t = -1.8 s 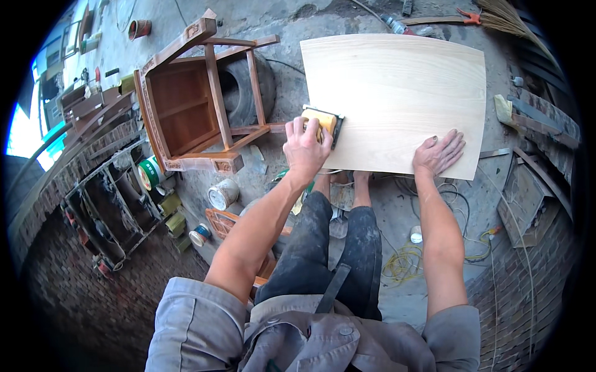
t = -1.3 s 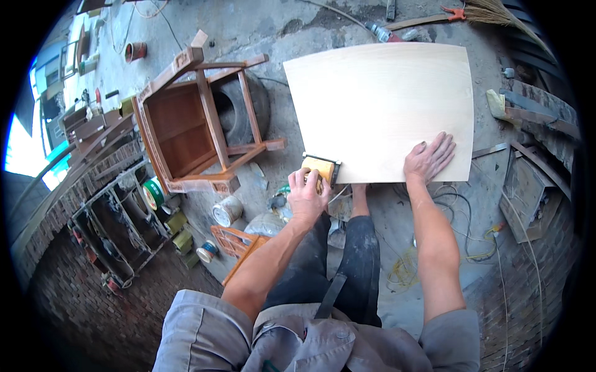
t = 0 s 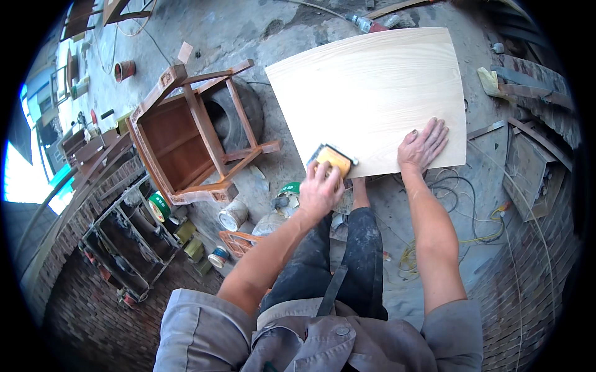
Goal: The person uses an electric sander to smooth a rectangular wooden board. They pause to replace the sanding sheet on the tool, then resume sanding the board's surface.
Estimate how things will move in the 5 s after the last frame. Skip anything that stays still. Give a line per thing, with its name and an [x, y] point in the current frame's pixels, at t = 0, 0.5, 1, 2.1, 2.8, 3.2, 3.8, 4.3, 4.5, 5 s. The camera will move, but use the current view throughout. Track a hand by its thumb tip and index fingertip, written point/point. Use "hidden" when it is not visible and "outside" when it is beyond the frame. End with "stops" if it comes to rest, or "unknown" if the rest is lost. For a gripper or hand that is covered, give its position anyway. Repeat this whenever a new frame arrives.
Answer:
yellow electric palm sander: [332, 162] [321, 100] [320, 68] [324, 84] [368, 41] [313, 65] [379, 43] [444, 44] [443, 57] [334, 70]
left hand: [340, 181]/[338, 170] [323, 111]/[317, 104] [322, 69]/[313, 59] [328, 95]/[322, 88] [370, 42]/[366, 29] [311, 73]/[307, 61] [377, 43]/[377, 32] [451, 41]/[448, 31] [448, 52]/[447, 44] [329, 80]/[329, 69]
right hand: [415, 130]/[435, 118] [413, 132]/[433, 119] [412, 132]/[433, 119] [415, 133]/[435, 119] [412, 132]/[432, 119] [411, 134]/[431, 120] [403, 132]/[426, 119] [401, 132]/[424, 118] [402, 131]/[425, 118] [406, 131]/[429, 118]

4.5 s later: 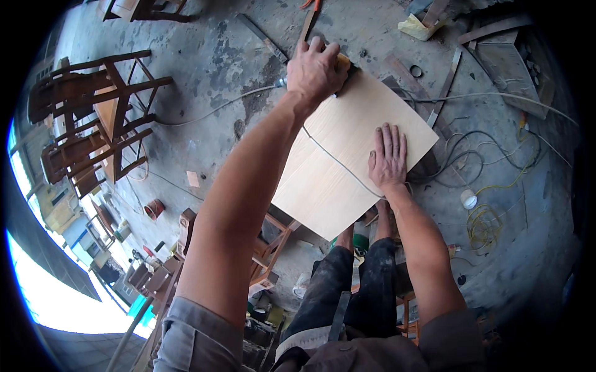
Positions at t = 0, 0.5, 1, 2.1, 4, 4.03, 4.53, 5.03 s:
yellow electric palm sander: [341, 72] [281, 154] [287, 160] [318, 130] [326, 163] [323, 169] [372, 117] [335, 187]
left hand: [341, 63]/[333, 56] [284, 163]/[277, 156] [291, 168]/[284, 163] [326, 141]/[319, 131] [306, 199]/[311, 202] [307, 199]/[310, 202] [314, 205]/[288, 163] [312, 206]/[285, 163]
right hand: [373, 152]/[379, 128] [376, 149]/[382, 124] [374, 151]/[380, 126] [376, 147]/[382, 123] [326, 173]/[325, 153] [324, 178]/[322, 159] [369, 120]/[378, 98] [330, 200]/[328, 181]

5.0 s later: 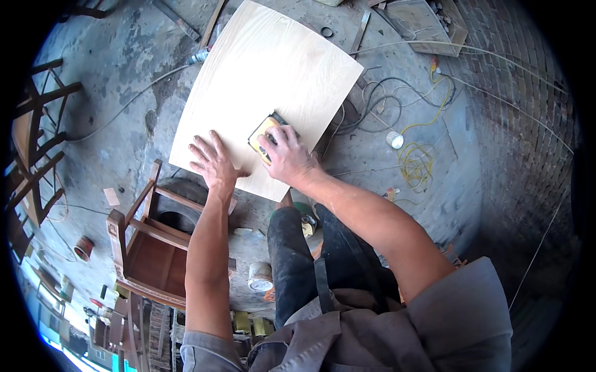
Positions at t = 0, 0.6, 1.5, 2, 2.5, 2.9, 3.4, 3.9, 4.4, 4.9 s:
yellow electric palm sander: [269, 138] [311, 76] [338, 57] [348, 58] [306, 157] [280, 192] [291, 158] [292, 135] [275, 136] [284, 120]
right hand: [267, 155]/[260, 133] [309, 79]/[320, 60] [337, 59]/[346, 42] [349, 63]/[355, 45] [309, 179]/[301, 171] [286, 218]/[277, 217] [301, 183]/[289, 178] [307, 152]/[290, 147] [286, 142]/[274, 122] [292, 118]/[279, 98]

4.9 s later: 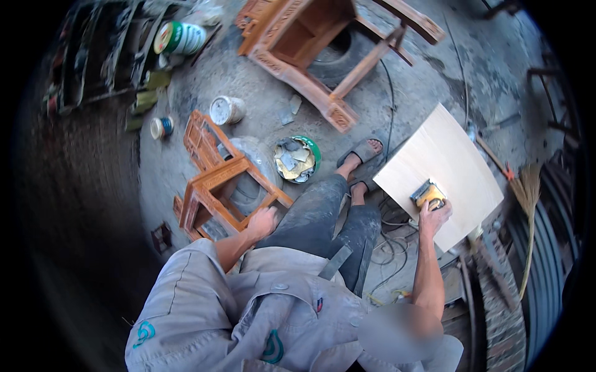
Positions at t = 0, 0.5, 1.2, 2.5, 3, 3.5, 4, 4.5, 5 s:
yellow electric palm sander: [428, 196] [420, 228] [322, 204] [248, 235] [256, 239] [246, 256] [249, 274] [257, 303] [261, 310]
left hand: [277, 218]/[277, 209] [288, 227]/[289, 224] [260, 218]/[274, 179] [234, 220]/[266, 203] [222, 234]/[243, 224] [209, 256]/[225, 226] [207, 259]/[226, 235] [205, 286]/[233, 260] [232, 284]/[249, 263]
right hand: [429, 202]/[446, 199] [437, 227]/[431, 222] [357, 180]/[329, 181] [265, 282]/[233, 259] [267, 228]/[280, 203] [254, 242]/[272, 223] [255, 263]/[272, 245] [246, 292]/[277, 282] [249, 302]/[271, 298]

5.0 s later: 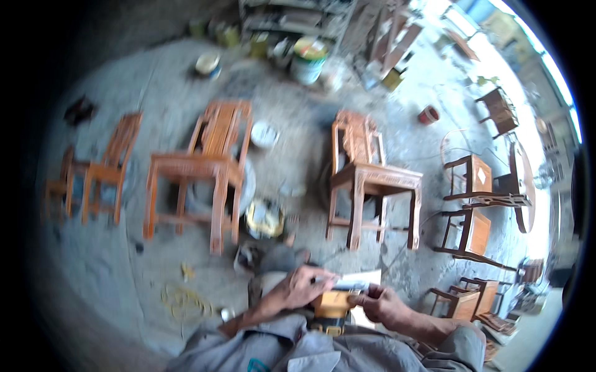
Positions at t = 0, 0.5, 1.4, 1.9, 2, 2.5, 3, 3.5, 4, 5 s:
yellow electric palm sander: [333, 306] [335, 296] [331, 289] [329, 303] [330, 304] [340, 298] [339, 281] [326, 290] [325, 288] [328, 184]
left hand: [333, 283]/[337, 277] [338, 276]/[340, 270] [333, 272]/[335, 265] [328, 283]/[330, 276] [329, 282]/[332, 277] [343, 270]/[340, 268] [335, 257]/[334, 258] [321, 264]/[321, 265] [323, 261]/[322, 260] [332, 158]/[324, 171]
right hand: [351, 296]/[351, 299] [355, 286]/[350, 287] [352, 274]/[344, 285] [353, 280]/[346, 307] [355, 280]/[348, 306] [364, 274]/[369, 268] [358, 259]/[355, 254] [352, 266]/[345, 258] [351, 269]/[350, 263] [341, 162]/[344, 160]

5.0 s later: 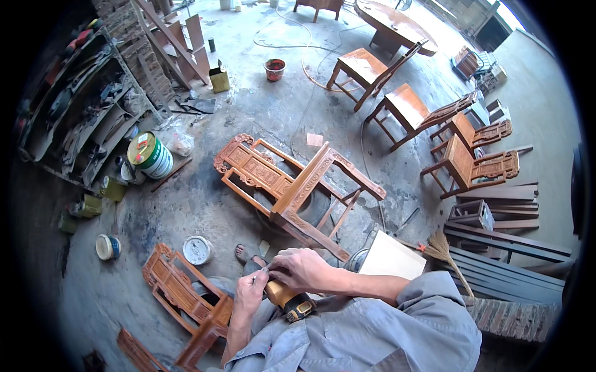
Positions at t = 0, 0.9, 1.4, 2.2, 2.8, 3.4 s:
yellow electric palm sander: [285, 295] [182, 250] [174, 201] [158, 134] [170, 118] [236, 144]
small grey sander clip: hidden [231, 171] [297, 215] [267, 127] [267, 127] hidden
left hand: [262, 272]/[269, 277] [156, 223]/[174, 236] [163, 172]/[172, 189] [160, 109]/[166, 121] [180, 101]/[184, 113] [169, 122]/[166, 126]
right hand: [273, 277]/[272, 270] [240, 183]/[241, 185] [302, 220]/[301, 222] [199, 162]/[198, 165] [153, 119]/[159, 131] [230, 141]/[224, 152]

